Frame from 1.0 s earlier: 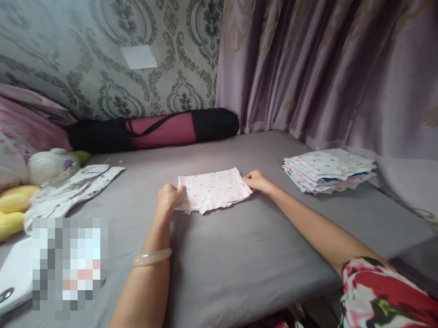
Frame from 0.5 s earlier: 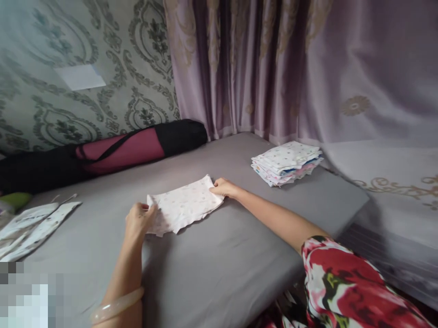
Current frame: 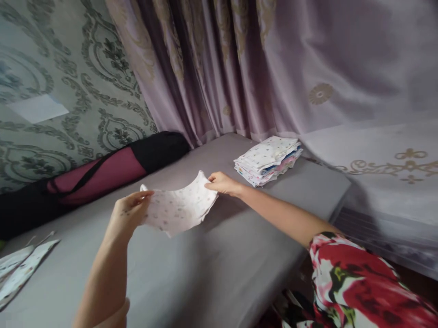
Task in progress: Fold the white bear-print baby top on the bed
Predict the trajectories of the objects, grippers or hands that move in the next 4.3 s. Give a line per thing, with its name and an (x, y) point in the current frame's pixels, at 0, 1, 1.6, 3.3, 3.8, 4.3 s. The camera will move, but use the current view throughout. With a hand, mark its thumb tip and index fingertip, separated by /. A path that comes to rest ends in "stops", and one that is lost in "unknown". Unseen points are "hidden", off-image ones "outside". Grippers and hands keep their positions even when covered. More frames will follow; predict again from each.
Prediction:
folded pale dotted baby garment: (179, 208) (293, 120) (287, 123) (275, 132) (273, 137) (209, 167)
left hand: (158, 193)/(158, 190) (250, 151)/(247, 142) (252, 160)/(248, 152) (259, 164)/(251, 160) (198, 190)/(198, 187) (143, 216)/(142, 216)
right hand: (206, 187)/(206, 187) (285, 124)/(280, 124) (290, 130)/(282, 129) (255, 146)/(258, 143) (252, 153)/(254, 148) unknown

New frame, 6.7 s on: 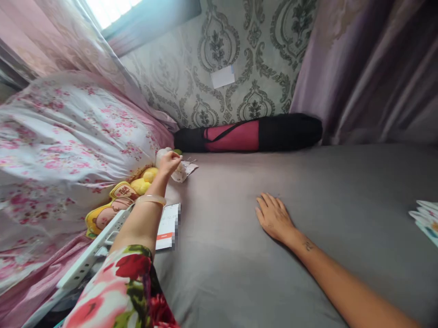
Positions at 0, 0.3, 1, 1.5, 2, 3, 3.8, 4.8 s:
white bear-print baby top: (182, 171) (192, 171) (254, 179) (310, 201) (314, 198) (304, 208) (302, 203) (306, 204)
right hand: (258, 208)/(258, 199) (259, 209)/(258, 200) (294, 175)/(298, 159) (293, 181)/(294, 166) (302, 174)/(294, 174) (309, 190)/(307, 193) (342, 179)/(339, 181) (353, 185)/(348, 184)

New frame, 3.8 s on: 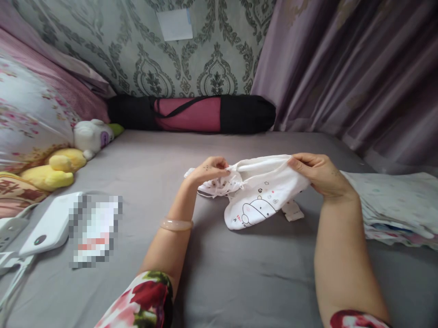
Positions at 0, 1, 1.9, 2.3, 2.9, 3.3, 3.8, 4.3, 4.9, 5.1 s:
white bear-print baby top: (253, 190) (257, 191) (247, 192) (233, 199) (228, 192) (224, 170) (231, 201) (232, 192) (230, 167) (236, 157)
left hand: (229, 175)/(228, 171) (234, 166)/(233, 171) (225, 157)/(212, 171) (191, 168)/(193, 154) (166, 115)/(164, 130) (185, 117)/(184, 125) (179, 175)/(175, 171) (194, 160)/(194, 161) (193, 124)/(194, 128) (194, 118)/(196, 124)
right hand: (287, 162)/(284, 163) (294, 167)/(290, 165) (278, 165)/(272, 167) (279, 160)/(273, 164) (308, 145)/(295, 140) (285, 130)/(278, 132) (296, 169)/(293, 162) (287, 163)/(279, 162) (276, 122)/(272, 131) (278, 106)/(272, 116)

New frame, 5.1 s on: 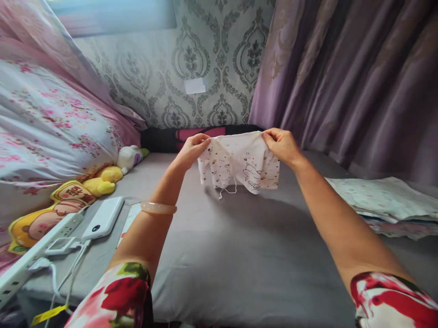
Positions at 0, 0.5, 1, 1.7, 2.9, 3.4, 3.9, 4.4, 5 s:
white bear-print baby top: (237, 163) (235, 173) (236, 251) (231, 216) (230, 194) (234, 190) (232, 190) stops
left hand: (212, 140)/(212, 144) (197, 148)/(201, 142) unknown
right hand: (259, 132)/(258, 138) (274, 145)/(267, 141) (278, 176)/(271, 177) (248, 184)/(250, 187) (240, 167)/(241, 169) (278, 180)/(285, 184) (285, 188)/(280, 184) (293, 183)/(290, 183) (291, 181)/(290, 179)

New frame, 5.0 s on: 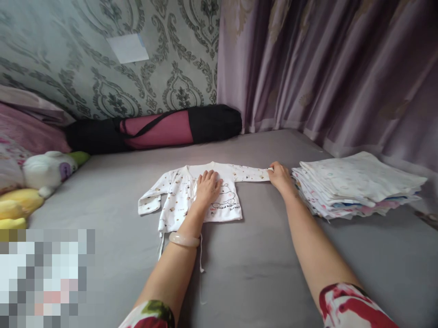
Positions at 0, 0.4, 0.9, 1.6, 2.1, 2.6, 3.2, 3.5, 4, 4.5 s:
left hand: (220, 180)/(219, 174) (216, 181)/(217, 174) (209, 183)/(214, 174) (208, 184)/(215, 176) (165, 178)/(167, 173) (155, 200)/(150, 194) (135, 190)/(138, 185) (138, 193)/(139, 190) (131, 187)/(131, 181) (133, 184)/(132, 176)
right hand: (270, 169)/(268, 166) (248, 170)/(246, 164) (226, 174)/(232, 165) (246, 172)/(249, 164) (220, 177)/(225, 167) (194, 173)/(196, 176) (195, 173)/(193, 170) (171, 178)/(175, 171) unknown

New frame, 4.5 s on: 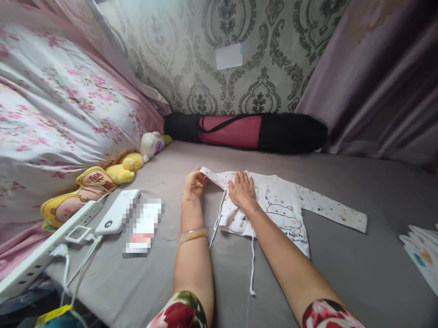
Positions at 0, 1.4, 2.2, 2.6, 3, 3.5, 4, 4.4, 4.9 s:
left hand: (201, 174)/(201, 166) (192, 178)/(192, 172) (207, 185)/(210, 176) (194, 183)/(197, 175) (218, 183)/(219, 175) (219, 184)/(221, 178) (220, 186)/(222, 181) (223, 188)/(223, 182) (245, 217)/(244, 214)
right hand: (231, 181)/(238, 173) (228, 182)/(231, 173) (229, 182)/(231, 173) (228, 182)/(231, 174) (229, 181)/(233, 170) (233, 178)/(238, 170) (246, 181)/(247, 175) (255, 229)/(256, 223) (266, 222)/(264, 223)

